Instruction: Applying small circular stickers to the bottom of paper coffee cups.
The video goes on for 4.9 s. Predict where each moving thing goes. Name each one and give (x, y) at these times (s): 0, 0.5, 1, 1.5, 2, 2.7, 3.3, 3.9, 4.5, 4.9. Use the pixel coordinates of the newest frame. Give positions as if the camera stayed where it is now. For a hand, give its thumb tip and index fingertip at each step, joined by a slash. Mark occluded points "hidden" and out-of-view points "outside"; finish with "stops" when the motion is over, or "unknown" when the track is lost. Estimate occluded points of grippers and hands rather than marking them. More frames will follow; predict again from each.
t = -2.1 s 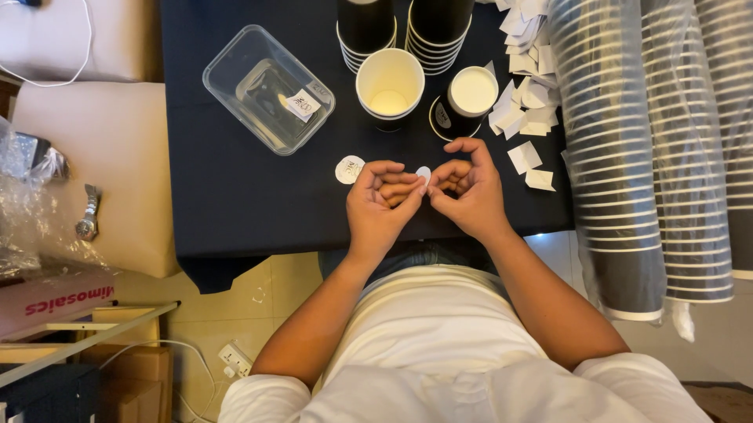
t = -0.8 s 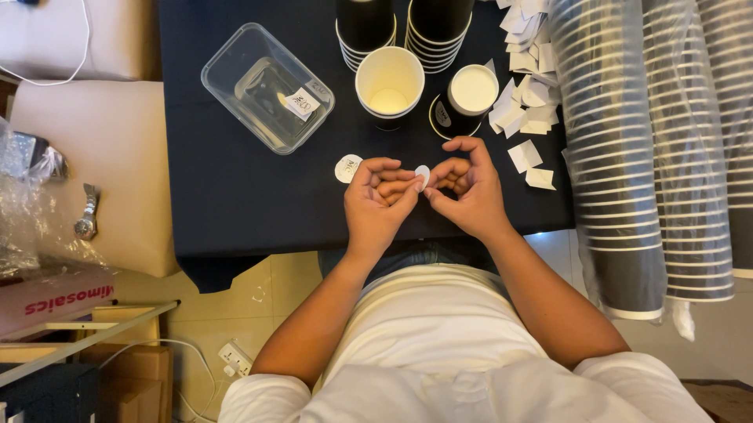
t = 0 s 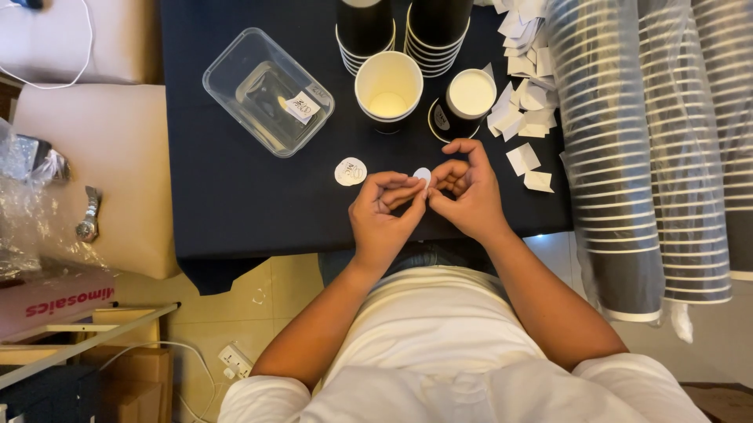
left hand: (427, 193)/(408, 179) (424, 191)/(405, 174) (417, 186)/(398, 170) (416, 185)/(397, 169) (422, 189)/(400, 171) (419, 189)/(406, 174) (415, 186)/(417, 184) (404, 172)/(409, 172) (420, 177)/(416, 162) (427, 184)/(422, 168)
right hand: (428, 194)/(445, 150) (428, 194)/(443, 153) (425, 190)/(440, 148) (423, 187)/(439, 145) (426, 184)/(441, 146) (426, 193)/(442, 152) (428, 191)/(443, 152) (426, 193)/(442, 146) (423, 185)/(442, 150) (436, 173)/(455, 145)

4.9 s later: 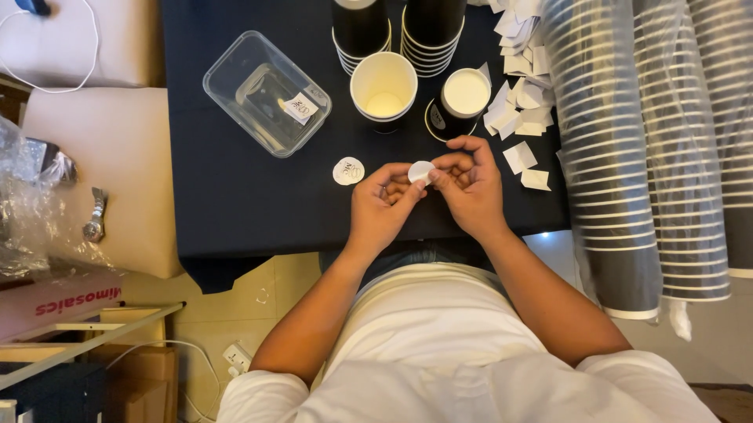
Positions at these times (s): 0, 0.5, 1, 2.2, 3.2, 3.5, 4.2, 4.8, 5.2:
round white logo sticker: (421, 173) (424, 170) (421, 178) (461, 176) (449, 182) (442, 178) (429, 172) stops
black paper coffee cup: (384, 120) (384, 120) (384, 120) (392, 143) (413, 165) stops
black paper coffee cup: (384, 87) (384, 87) (384, 87) (388, 108) (409, 126) (415, 117) stops
left hand: (423, 183)/(418, 167) (421, 179)/(420, 170) (415, 180)/(417, 174) (428, 152)/(373, 116) (426, 172)/(407, 139) (411, 161)/(409, 138) (407, 162)/(411, 145) (422, 171)/(412, 142) (416, 167)/(411, 144)
right hand: (433, 172)/(451, 144) (431, 174)/(457, 142) (429, 181)/(454, 153) (467, 173)/(464, 172) (452, 178)/(456, 176) (444, 179)/(452, 173) (432, 170)/(442, 167) (431, 171)/(442, 165) (442, 171)/(441, 164)

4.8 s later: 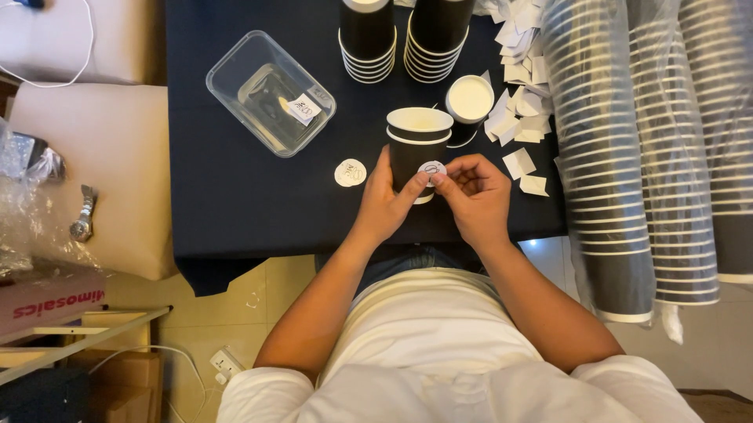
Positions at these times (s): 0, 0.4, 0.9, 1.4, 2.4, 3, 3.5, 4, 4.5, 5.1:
round white logo sticker: (432, 173) (430, 176) (420, 171) (429, 189) (408, 218) (412, 218) (416, 218) (442, 214) (450, 174) (461, 120)
black paper coffee cup: (418, 162) (416, 162) (411, 163) (426, 176) (421, 194) (448, 189) (430, 189) (442, 194) (515, 133) (459, 94)
black paper coffee cup: (420, 122) (419, 123) (412, 120) (428, 137) (376, 175) (399, 189) (381, 173) (396, 190) (392, 189) (402, 175)
left hand: (425, 173)/(414, 145) (420, 169)/(414, 146) (409, 162)/(414, 138) (420, 184)/(420, 149) (378, 186)/(384, 150) (429, 213)/(391, 151) (383, 183)/(386, 146) (398, 191)/(405, 159) (422, 203)/(405, 153) (393, 204)/(382, 156)
right hand: (434, 174)/(444, 168) (444, 174)/(443, 167) (509, 164)/(516, 153) (435, 181)/(437, 148) (407, 227)/(435, 172) (462, 213)/(452, 155) (432, 212)/(457, 168) (472, 183)/(456, 166) (490, 154)/(572, 113) (455, 145)/(517, 103)

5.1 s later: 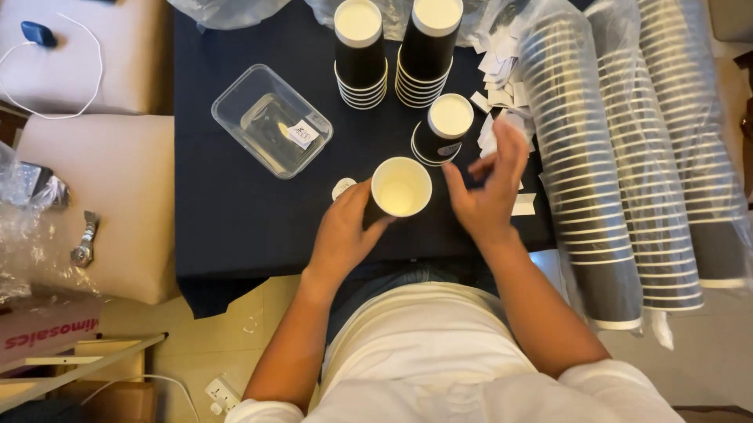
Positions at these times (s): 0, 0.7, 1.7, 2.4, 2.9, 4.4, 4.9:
black paper coffee cup: (398, 192) (422, 188) (421, 186) (434, 155) stops
round white logo sticker: hidden hidden (329, 175) (383, 216) (394, 220) (413, 196) (416, 196)
left hand: (390, 220)/(379, 175) (300, 144)/(296, 127) (348, 185)/(346, 183) (383, 212)/(378, 204) (385, 217)/(400, 199) (407, 201)/(411, 195) (415, 206)/(416, 200)
right hand: (447, 163)/(502, 124) (409, 219)/(426, 164) (407, 223)/(432, 160) (415, 242)/(426, 244) (401, 217)/(400, 208) (417, 206)/(434, 190) (422, 208)/(444, 185)

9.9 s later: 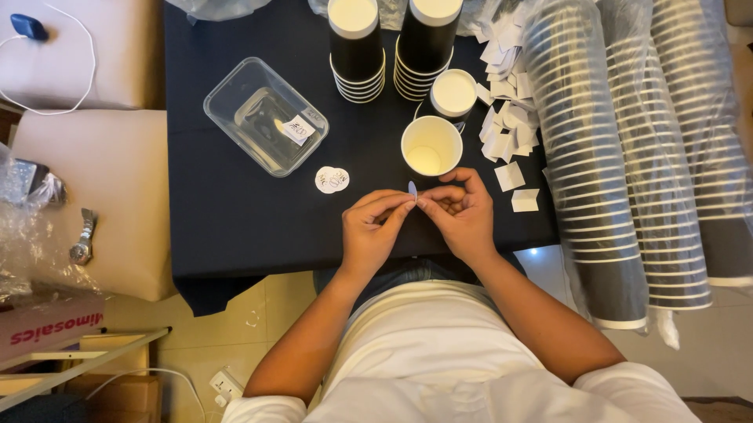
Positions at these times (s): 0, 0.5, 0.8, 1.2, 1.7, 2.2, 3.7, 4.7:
left hand: (411, 201)/(412, 196) (412, 202)/(413, 197) (412, 202)/(414, 195) (416, 204)/(417, 197) (416, 206)/(415, 198) (408, 199)/(409, 198) (414, 208)/(397, 180) (413, 205)/(412, 199)

